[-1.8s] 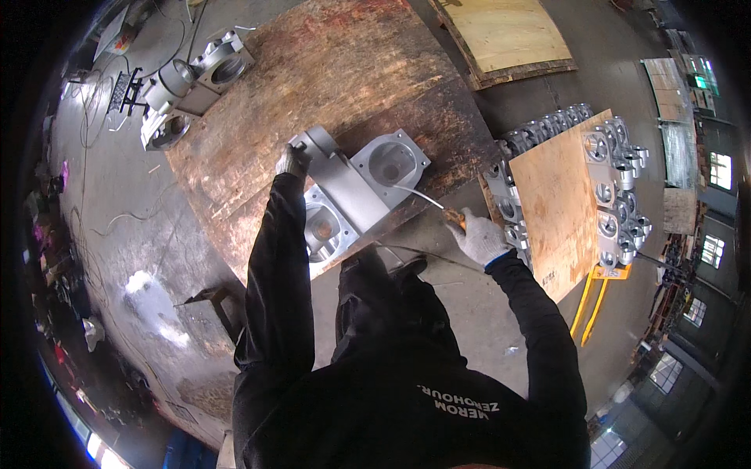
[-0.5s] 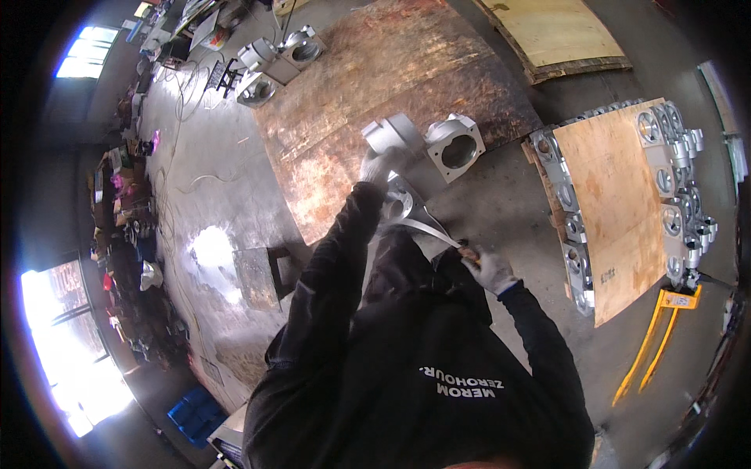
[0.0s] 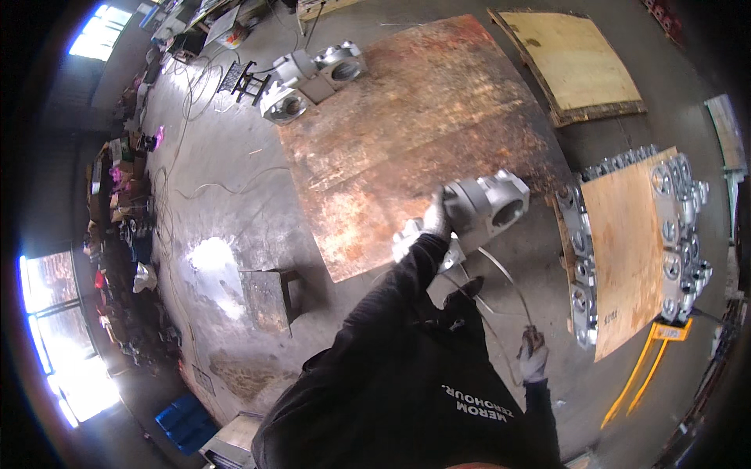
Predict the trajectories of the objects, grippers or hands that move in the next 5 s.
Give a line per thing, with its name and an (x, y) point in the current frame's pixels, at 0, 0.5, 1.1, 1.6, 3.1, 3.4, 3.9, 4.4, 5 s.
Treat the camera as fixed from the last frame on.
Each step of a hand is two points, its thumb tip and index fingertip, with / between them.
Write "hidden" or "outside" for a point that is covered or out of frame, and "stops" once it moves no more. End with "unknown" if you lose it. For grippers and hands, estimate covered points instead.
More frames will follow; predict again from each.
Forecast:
orange air blow gun with long nozzle: (532, 337) (499, 328) (502, 303) (502, 286) (516, 169) (480, 185) (528, 255) (540, 215) (534, 257)
silver metal casting: (464, 218) (422, 189) (321, 106) (332, 108) (320, 112) stops
silver metal casting: (668, 205) (668, 205) (668, 205) (668, 205) (668, 205) (668, 205) (668, 205) (659, 198) (627, 250)
left hand: (435, 187)/(454, 195) (382, 153)/(405, 159) (290, 92)/(277, 105) (297, 90)/(287, 103) (518, 196)/(527, 187) (489, 212)/(484, 210) (541, 273)/(527, 280) (549, 235)/(537, 241) (545, 273)/(532, 282)
right hand: (527, 338)/(530, 330) (493, 325)/(495, 320) (499, 306)/(501, 300) (497, 284)/(499, 279) (612, 252)/(610, 253) (652, 244)/(655, 241) (671, 216)/(674, 215) (665, 215)/(670, 213) (660, 270)/(647, 261)

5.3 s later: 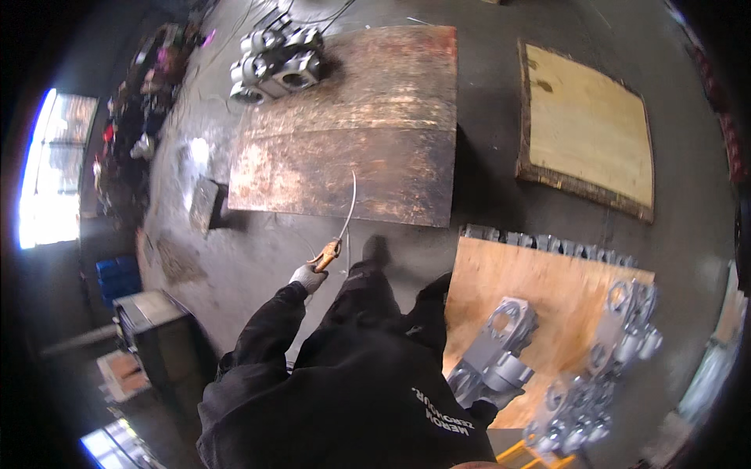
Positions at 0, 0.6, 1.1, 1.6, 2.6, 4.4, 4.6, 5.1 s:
orange air blow gun with long nozzle: (327, 254) (280, 281) (265, 297) (274, 270) hidden (316, 273) (304, 273) (274, 287)
silver metal casting: (493, 354) (384, 224) (277, 173) stops
silver metal casting: (552, 413) (552, 413) (552, 413) (552, 413) (546, 420) (448, 387) (438, 364) (385, 203)
left hand: (326, 273)/(320, 275) (288, 290)/(291, 296) (281, 299)/(283, 308) (310, 250)/(306, 257) (398, 274)/(390, 269) (320, 286)/(314, 289) (308, 283)/(305, 286) (278, 293)/(278, 297)
right hand: (524, 391)/(517, 369) (385, 227)/(403, 217) (260, 180)/(268, 172) (393, 219)/(400, 223) (535, 464)/(523, 464) (457, 415)/(463, 408) (456, 400)/(456, 384) (423, 216)/(427, 208)

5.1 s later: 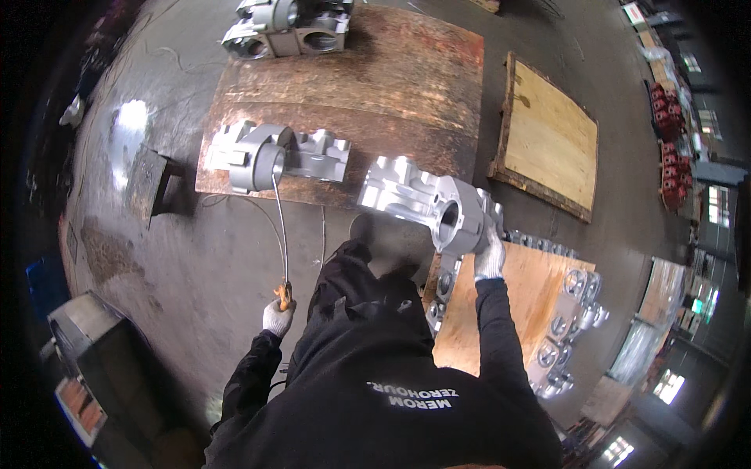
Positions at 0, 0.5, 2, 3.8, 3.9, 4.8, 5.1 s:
orange air blow gun with long nozzle: (284, 295) (290, 281) (313, 277) (183, 239) (189, 248) (177, 229) (189, 234)
silver metal casting: (277, 156) (277, 156) (277, 156) (292, 145) stops
silver metal casting: (429, 204) (421, 187) (414, 187) stops
left hand: (294, 303)/(289, 306) (293, 291)/(288, 287) (157, 221)/(159, 220) (269, 158)/(294, 131) (271, 159)/(297, 130) (279, 161)/(306, 132) (280, 159)/(301, 132)
right hand: (492, 226)/(486, 217) (472, 214)/(477, 219) (309, 279)/(337, 286) (179, 241)/(187, 246) (181, 243)/(189, 247) (176, 226)/(170, 224) (188, 227)/(190, 223)

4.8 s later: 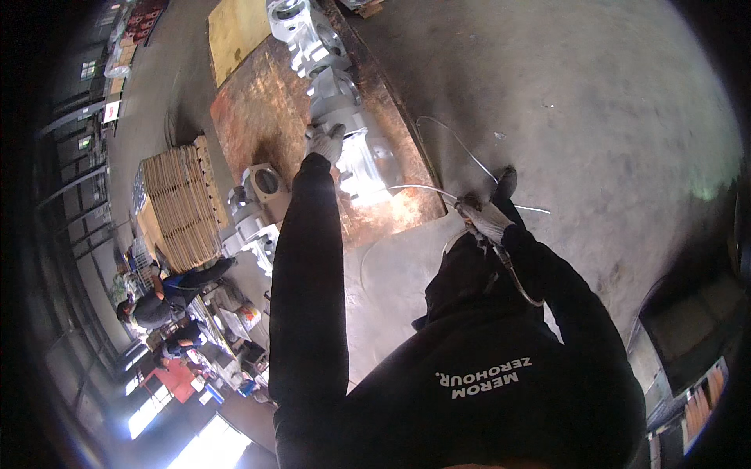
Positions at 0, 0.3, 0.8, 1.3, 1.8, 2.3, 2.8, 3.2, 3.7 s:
orange air blow gun with long nozzle: (468, 205) (488, 204) (465, 203) (481, 196) (452, 168) (472, 157) (453, 153) (474, 175) (458, 173)
left hand: (342, 127)/(313, 126) (341, 128)/(315, 130) (338, 134)/(305, 134) (336, 130)/(312, 133) (340, 137)/(313, 133) (334, 141)/(304, 138) stops
right hand: (463, 207)/(469, 220) (479, 206)/(478, 208) (460, 198)/(465, 213) (478, 196)/(480, 199) (445, 167)/(450, 184) (462, 156)/(465, 170) (445, 153)/(451, 166) (472, 168)/(472, 170) (449, 173)/(451, 174)

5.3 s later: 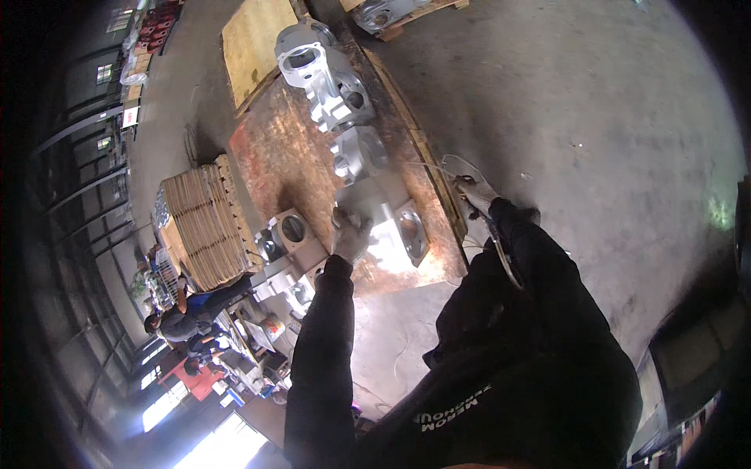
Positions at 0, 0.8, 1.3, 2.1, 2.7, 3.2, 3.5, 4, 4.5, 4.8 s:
orange air blow gun with long nozzle: (464, 183) (466, 176) (459, 175) (455, 149) (440, 142) (462, 142) (444, 145) (442, 161) (477, 147) (449, 115)
left hand: (371, 221)/(337, 205) (370, 223)/(341, 206) (371, 218)/(350, 206) (380, 214)/(345, 202) (377, 220)/(343, 209) (377, 221)/(341, 213) (377, 222)/(342, 212) (374, 225)/(344, 214) (379, 214)/(340, 211) (397, 225)/(388, 229)
right hand: (457, 181)/(461, 195) (458, 174)/(461, 183) (452, 173)/(458, 186) (450, 151)/(454, 152) (433, 142)/(442, 158) (452, 138)/(459, 153) (436, 142)/(441, 158) (438, 161)/(440, 158) (469, 141)/(472, 144) (443, 138)/(443, 134)

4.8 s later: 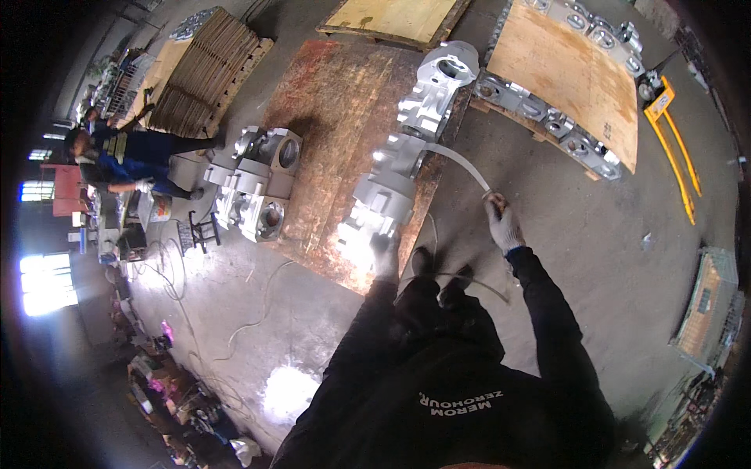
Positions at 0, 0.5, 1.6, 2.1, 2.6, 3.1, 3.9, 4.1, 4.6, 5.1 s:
orange air blow gun with long nozzle: (495, 202) (495, 190) (459, 308) (439, 312) (444, 312) (439, 320) (493, 336) (488, 328) (480, 329) (465, 320)
silver metal casting: (383, 199) (377, 201) (376, 243) stops
left hand: (387, 232)/(372, 227) (382, 192)/(391, 197) (344, 279)/(343, 227) (347, 278)/(344, 224) (350, 278)/(350, 221) (355, 275)/(357, 218) (335, 248)/(333, 218) (331, 254)/(335, 219) (331, 274)/(332, 220) (329, 275)/(325, 220)
right hand: (480, 210)/(479, 207) (489, 197)/(488, 190) (453, 307)/(447, 307) (435, 312)/(427, 316) (440, 316)/(445, 312) (432, 326)/(439, 320) (492, 332)/(486, 337) (484, 329)/(477, 337) (480, 325)/(475, 338) (463, 317)/(457, 325)

